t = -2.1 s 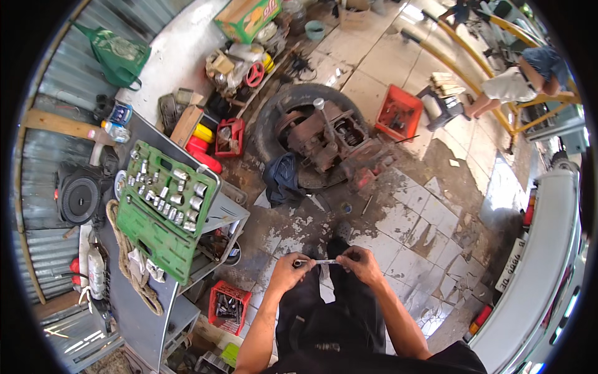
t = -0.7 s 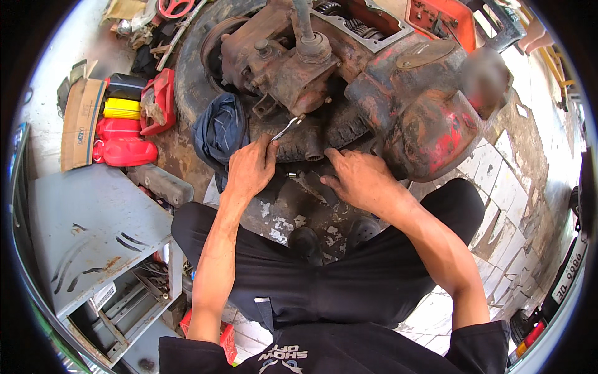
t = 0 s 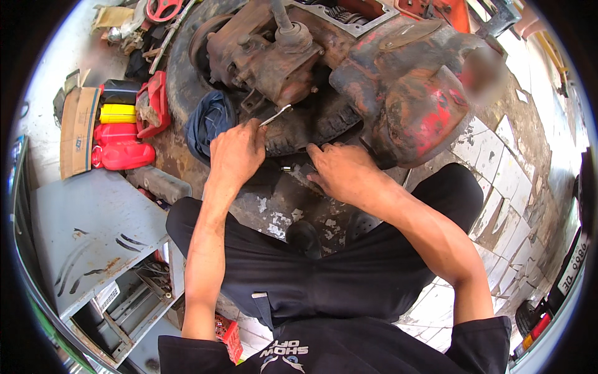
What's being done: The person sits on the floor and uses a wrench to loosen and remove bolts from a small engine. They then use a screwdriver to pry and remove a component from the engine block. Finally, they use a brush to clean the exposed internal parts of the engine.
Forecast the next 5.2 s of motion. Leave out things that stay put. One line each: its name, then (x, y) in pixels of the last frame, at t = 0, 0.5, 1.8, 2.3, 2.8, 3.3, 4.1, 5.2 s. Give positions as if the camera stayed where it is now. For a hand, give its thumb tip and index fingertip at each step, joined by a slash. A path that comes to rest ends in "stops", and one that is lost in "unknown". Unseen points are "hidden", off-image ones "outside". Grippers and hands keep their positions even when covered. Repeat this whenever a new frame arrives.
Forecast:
silver combination wrench: (269, 120) (274, 116) (284, 119) (276, 131) (275, 127) (282, 127) (271, 104) (276, 105)
left hand: (262, 129)/(257, 129) (273, 123)/(264, 127) (288, 119)/(284, 128) (281, 126)/(281, 134) (280, 124)/(280, 133) (285, 128)/(285, 128) (269, 107)/(263, 101) (276, 112)/(263, 108)
right hand: (314, 176)/(320, 155) (311, 174)/(318, 154) (306, 165)/(314, 143) (306, 169)/(318, 155) (306, 174)/(317, 159) (306, 168)/(319, 154) (297, 181)/(310, 167) (301, 175)/(312, 161)

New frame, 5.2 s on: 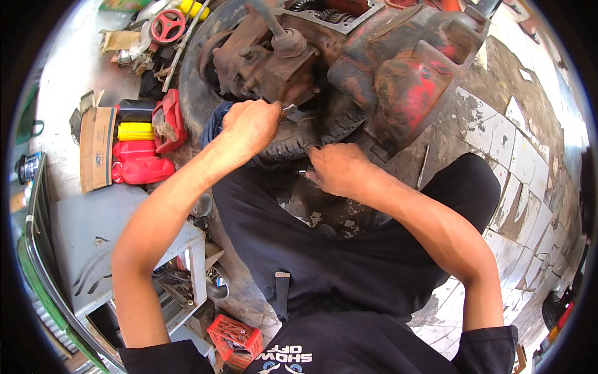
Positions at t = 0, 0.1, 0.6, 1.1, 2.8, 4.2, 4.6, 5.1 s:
silver combination wrench: (281, 110) (284, 110) (281, 120) (284, 120) (340, 149) (349, 146) (346, 149) (343, 151)
left hand: (281, 117)/(270, 115) (284, 117)/(272, 115) (283, 126)/(275, 130) (287, 122)/(281, 132) (316, 132)/(323, 133) (303, 110)/(312, 112) (301, 116)/(313, 114) (297, 113)/(303, 116)
right hand: (311, 174)/(321, 161) (313, 175)/(323, 162) (308, 177)/(318, 164) (315, 172)/(326, 155) (336, 165)/(333, 164) (339, 160)/(344, 162) (337, 161)/(343, 165) (334, 163)/(341, 167)

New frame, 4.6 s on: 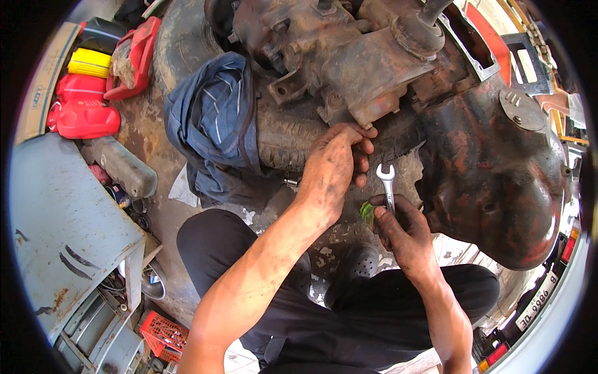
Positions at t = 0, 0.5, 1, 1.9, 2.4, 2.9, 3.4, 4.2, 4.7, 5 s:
silver combination wrench: (389, 194) (386, 197) (382, 196) (382, 184) (390, 180) (392, 155) (406, 141) (416, 110) (407, 105) (399, 101)
left hand: (360, 132)/(371, 134) (358, 126)/(355, 130) (365, 128)/(365, 134) (370, 125)/(367, 133) (373, 122)/(363, 135) (365, 127)/(367, 145) (338, 112)/(331, 120) (353, 110)/(343, 116) (354, 105)/(347, 110) (346, 101)/(340, 106)
right hand: (376, 208)/(373, 209) (373, 211)/(370, 211) (371, 212)/(368, 210) (369, 201)/(367, 198) (384, 179)/(374, 174) (390, 154)/(375, 150) (405, 138)/(395, 141) (425, 112)/(429, 113) (403, 92)/(406, 98) (384, 81)/(404, 99)

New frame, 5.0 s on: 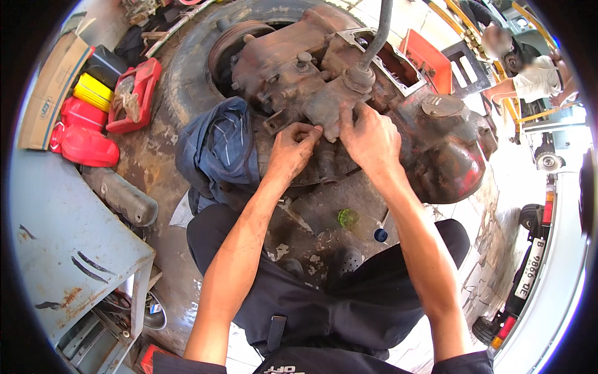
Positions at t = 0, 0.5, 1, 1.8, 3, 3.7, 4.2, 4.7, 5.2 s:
silver combination wrench: (354, 122) (344, 118) (351, 127) (361, 139) hidden hidden hidden hidden (389, 171)
left hand: (320, 128)/(315, 133) (341, 146)/(324, 99) (316, 134)/(312, 101) (293, 106)/(298, 117) (334, 126)/(337, 131) (344, 121)/(347, 124) (337, 147)/(337, 151) (322, 129)/(326, 138) (326, 130)/(316, 137)
right hand: (343, 111)/(358, 121) (332, 95)/(333, 108) (305, 122)/(310, 128) (335, 157)/(348, 174) (354, 167)/(360, 178) (354, 148)/(356, 153) (366, 151)/(376, 168) (355, 152)/(368, 168) (370, 163)/(370, 168)

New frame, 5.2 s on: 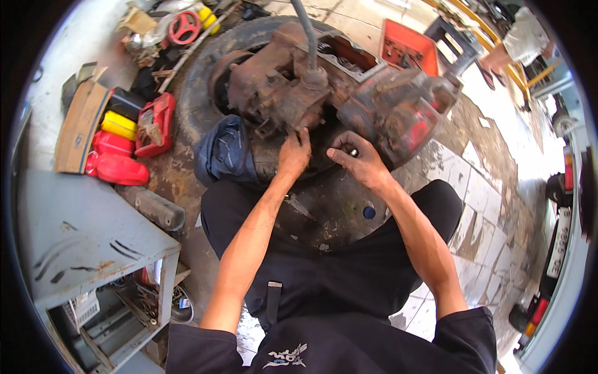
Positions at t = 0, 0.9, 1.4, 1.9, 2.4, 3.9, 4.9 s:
silver combination wrench: (352, 151) (368, 188) (344, 176) (476, 110) (489, 88) outside (383, 107)
left hand: (305, 130)/(302, 138) (310, 134)/(302, 143) (308, 138)/(295, 145) (309, 141)/(293, 146) (304, 139)/(290, 147) (449, 57)/(436, 16) (445, 97)/(443, 76)
right hand: (330, 147)/(337, 152) (375, 179)/(371, 162) (349, 165)/(343, 154) (500, 119)/(491, 103) (488, 106)/(480, 109) (453, 2)/(439, 6) (387, 119)/(385, 117)

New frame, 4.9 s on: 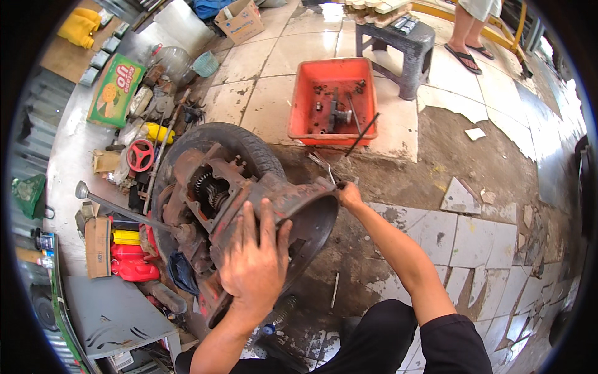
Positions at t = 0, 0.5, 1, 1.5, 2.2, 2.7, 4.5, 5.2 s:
long metal socket extension bar: (335, 290) (335, 290) (335, 290) (335, 290) (335, 290) (334, 284) (221, 267) (217, 268)
left hand: (286, 224)/(266, 199) (293, 222)/(273, 199) (296, 216)/(278, 196) (171, 295)/(183, 296) (179, 269)/(175, 266) (170, 249)/(168, 241) (157, 267)/(154, 256) (174, 261)/(170, 250)
right hand: (337, 190)/(337, 185) (339, 176)/(341, 172) (354, 223)/(356, 218) (327, 279)/(328, 273) (349, 304)/(358, 297) (347, 278)/(360, 278) (214, 266)/(212, 256) (211, 268)/(209, 258)

